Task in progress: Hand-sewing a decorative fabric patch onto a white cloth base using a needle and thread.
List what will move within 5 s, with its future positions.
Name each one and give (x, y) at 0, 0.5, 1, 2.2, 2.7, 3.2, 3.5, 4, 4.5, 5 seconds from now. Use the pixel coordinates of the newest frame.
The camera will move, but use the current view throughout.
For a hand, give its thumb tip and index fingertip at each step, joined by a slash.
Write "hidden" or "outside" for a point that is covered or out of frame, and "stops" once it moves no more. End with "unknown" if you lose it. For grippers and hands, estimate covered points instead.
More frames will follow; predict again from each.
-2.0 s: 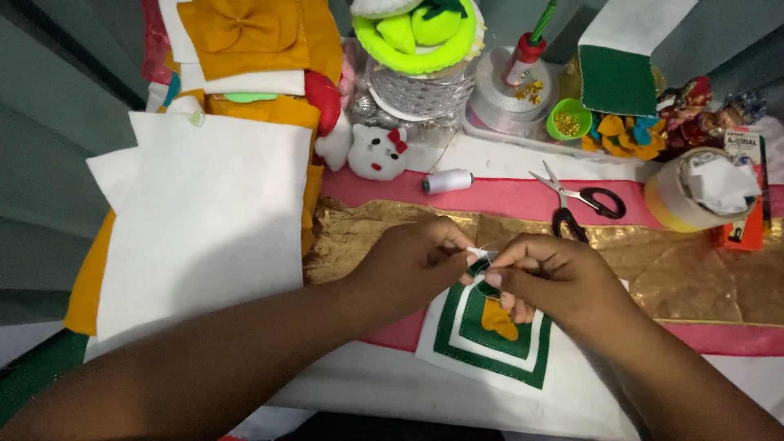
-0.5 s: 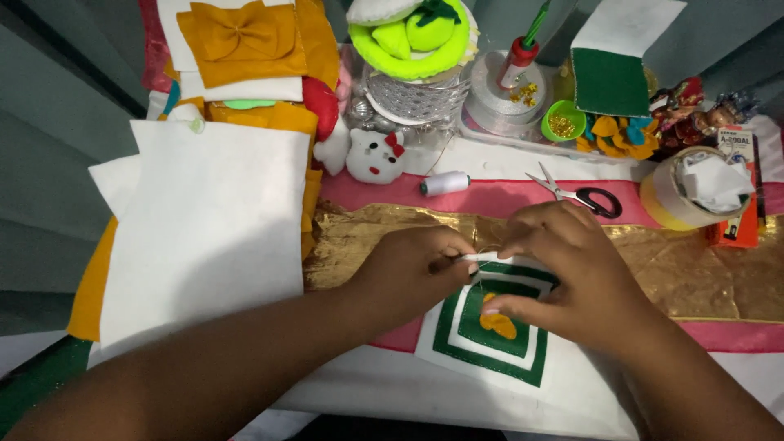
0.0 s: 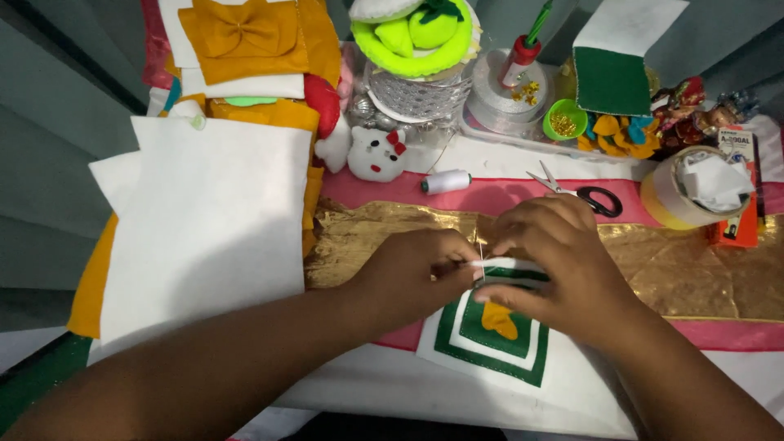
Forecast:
sewing needle with white thread: (480, 254) (485, 257) (547, 236) (742, 148) (736, 140) (613, 200) (532, 241) (485, 257) (520, 238) (602, 171)
left hand: (477, 271)/(478, 276) (481, 276)/(483, 278) (480, 280)/(487, 280) (479, 279)/(488, 273) (481, 282)/(490, 275) (473, 278)/(489, 267) (474, 270)/(491, 268) (471, 248)/(487, 249) (480, 281)/(485, 280) (476, 270)/(481, 275)
right hand: (476, 305)/(494, 254) (476, 303)/(492, 256) (560, 221)/(560, 225) outside outside/(774, 108) unknown

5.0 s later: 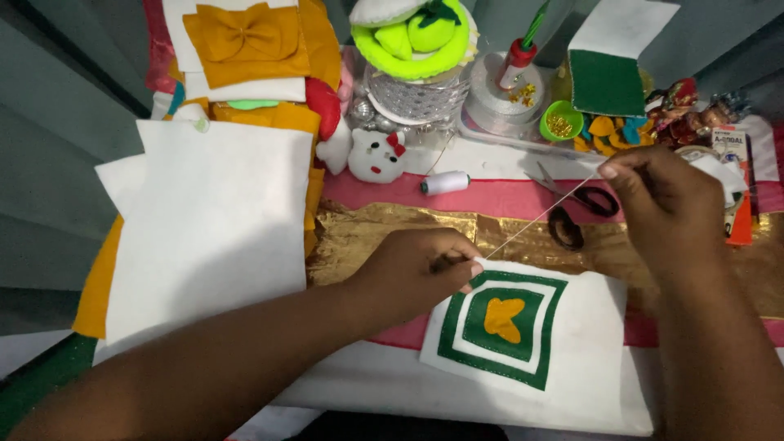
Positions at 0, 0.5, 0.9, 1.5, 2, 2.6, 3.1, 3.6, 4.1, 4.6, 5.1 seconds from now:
white cloth with green square and yellow butterfly patch: (527, 332) (526, 333) (526, 332) (520, 326) (515, 325) (512, 314) (505, 325) (507, 326) (511, 326) stops
sewing needle with white thread: (599, 170) (676, 162) (730, 207) hidden hidden (489, 257) (473, 254) (472, 256) stops
left hand: (476, 267)/(482, 273) (473, 261)/(476, 271) (469, 261)/(471, 269) (449, 253)/(461, 250) (453, 243)/(456, 257) (459, 235)/(457, 242) (467, 245)/(465, 249) (464, 244)/(462, 248) (455, 245)/(462, 239) (454, 246)/(464, 240) (457, 245)/(467, 244)
right hand: (611, 169)/(608, 169) (687, 154)/(686, 166) outside unknown

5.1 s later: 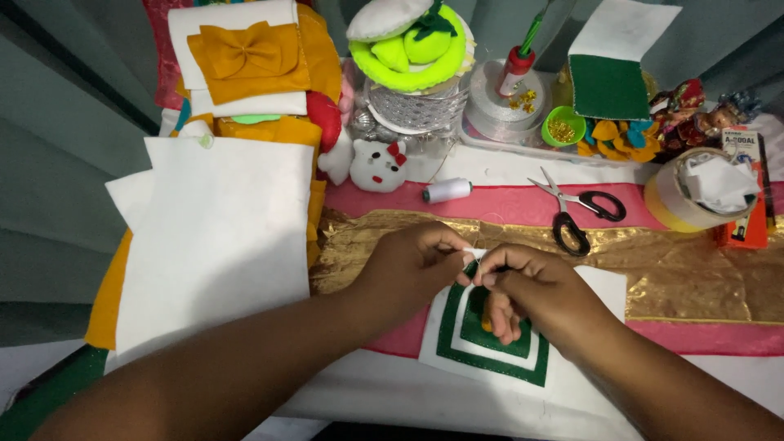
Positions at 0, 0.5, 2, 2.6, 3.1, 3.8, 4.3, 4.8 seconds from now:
sewing needle with white thread: (478, 268) (476, 271) (490, 258) (697, 149) (751, 148) (536, 243) (475, 266) (475, 268)
left hand: (461, 253)/(472, 251) (468, 266)/(467, 270) (476, 276)/(484, 277) (481, 282)/(483, 289) (477, 281)/(483, 286) (460, 263)/(473, 259) (464, 263)/(472, 257) (469, 266)/(476, 265)
right hand: (487, 279)/(474, 280) (486, 280)/(481, 287) (480, 293)/(489, 239) (707, 149)/(715, 143) outside (552, 251)/(541, 224) (484, 276)/(482, 283) (480, 274)/(480, 281)

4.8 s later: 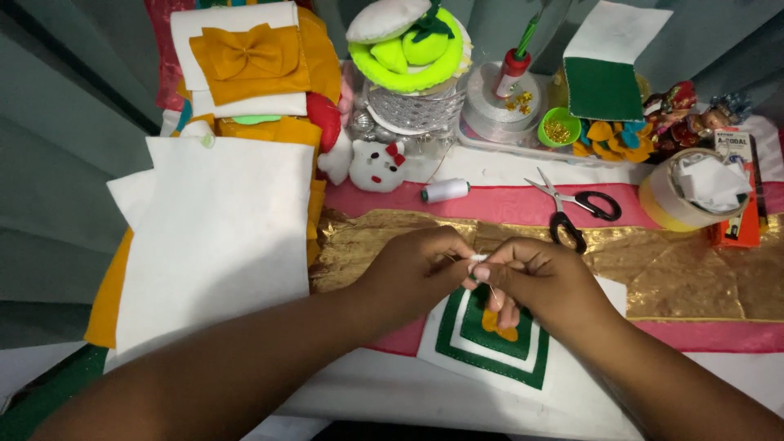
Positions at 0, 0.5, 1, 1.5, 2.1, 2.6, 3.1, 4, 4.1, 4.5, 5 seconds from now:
sewing needle with white thread: (475, 265) (482, 270) (490, 259) (641, 176) (746, 151) (538, 253) (482, 269) stops
left hand: (469, 263)/(476, 262) (470, 266)/(475, 260) (486, 288)/(481, 287) (478, 286)/(482, 287) (476, 282)/(486, 278) (475, 268)/(475, 276) (466, 268)/(479, 266) (469, 268)/(474, 267) (469, 267)/(474, 268) (469, 266)/(474, 265) (475, 271)/(476, 268)
right hand: (481, 270)/(480, 278) (492, 274)/(504, 254) (480, 307)/(498, 251) (651, 165)/(650, 171) outside (559, 242)/(550, 246) (491, 281)/(486, 284) (488, 279)/(480, 284) stops

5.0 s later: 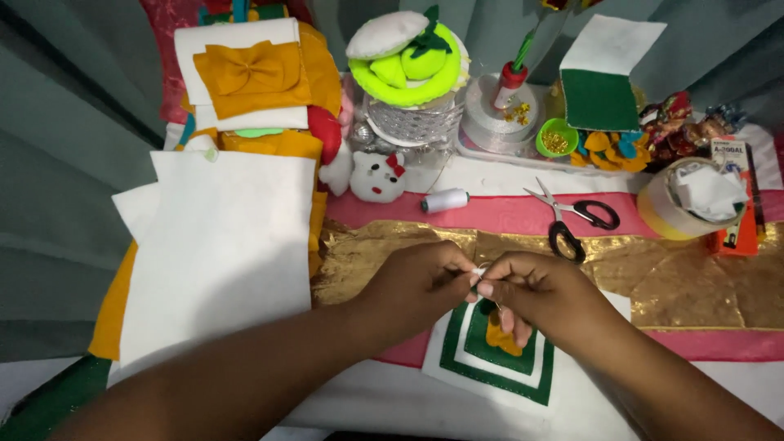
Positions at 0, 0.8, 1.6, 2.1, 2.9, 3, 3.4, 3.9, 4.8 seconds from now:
white cloth with green square and yellow butterfly patch: (523, 348) (524, 349) (522, 342) (528, 350) (535, 355) (535, 358) (535, 359) (531, 356) (525, 351)
sewing needle with white thread: (478, 281) (482, 276) (480, 278) (487, 260) (675, 176) (687, 179) (768, 151) (743, 138) (475, 273)
left hand: (474, 281)/(475, 277) (472, 277)/(471, 268) (472, 284)/(476, 283) (482, 291)/(483, 294) (482, 291)/(484, 298) (482, 291)/(484, 296) (481, 294)/(482, 292) (481, 293)/(481, 295) (462, 274)/(467, 270)
right hand: (486, 288)/(478, 293) (485, 280)/(489, 265) (473, 303)/(481, 255) (497, 268)/(488, 259) (682, 164)/(682, 171) (704, 158)/(706, 166) outside outside (485, 279)/(480, 273)

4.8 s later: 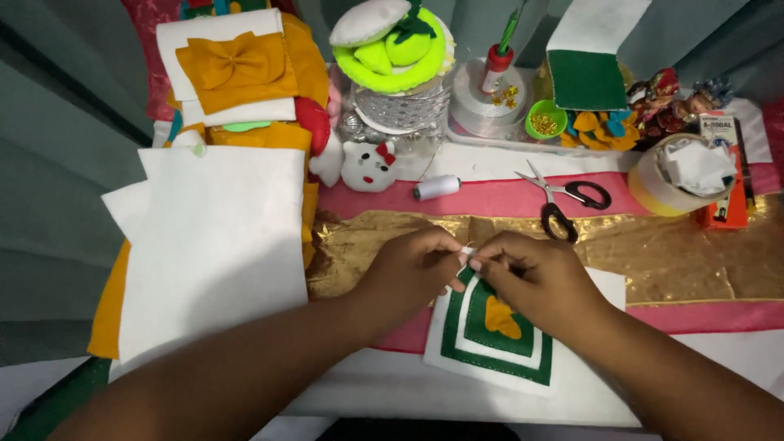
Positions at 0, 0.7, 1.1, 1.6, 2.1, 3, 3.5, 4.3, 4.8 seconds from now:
sewing needle with white thread: (469, 257) (470, 261) (472, 262) (471, 263) (472, 265) (478, 267) (489, 262) (653, 146) (704, 117)
left hand: (456, 259)/(462, 255) (455, 259)/(468, 260) (454, 263)/(469, 264) (462, 263)/(468, 264) (462, 263)/(460, 273) (463, 267)/(472, 267) (476, 276)/(485, 279) (480, 284)/(486, 286) (479, 288)/(484, 288)
right hand: (479, 262)/(474, 258) (484, 266)/(479, 268) (484, 268)/(478, 269) (485, 270)/(477, 270) (479, 274)/(475, 281) (488, 296)/(492, 228) (487, 261)/(483, 254) (676, 129)/(667, 140) (780, 108)/(766, 103)

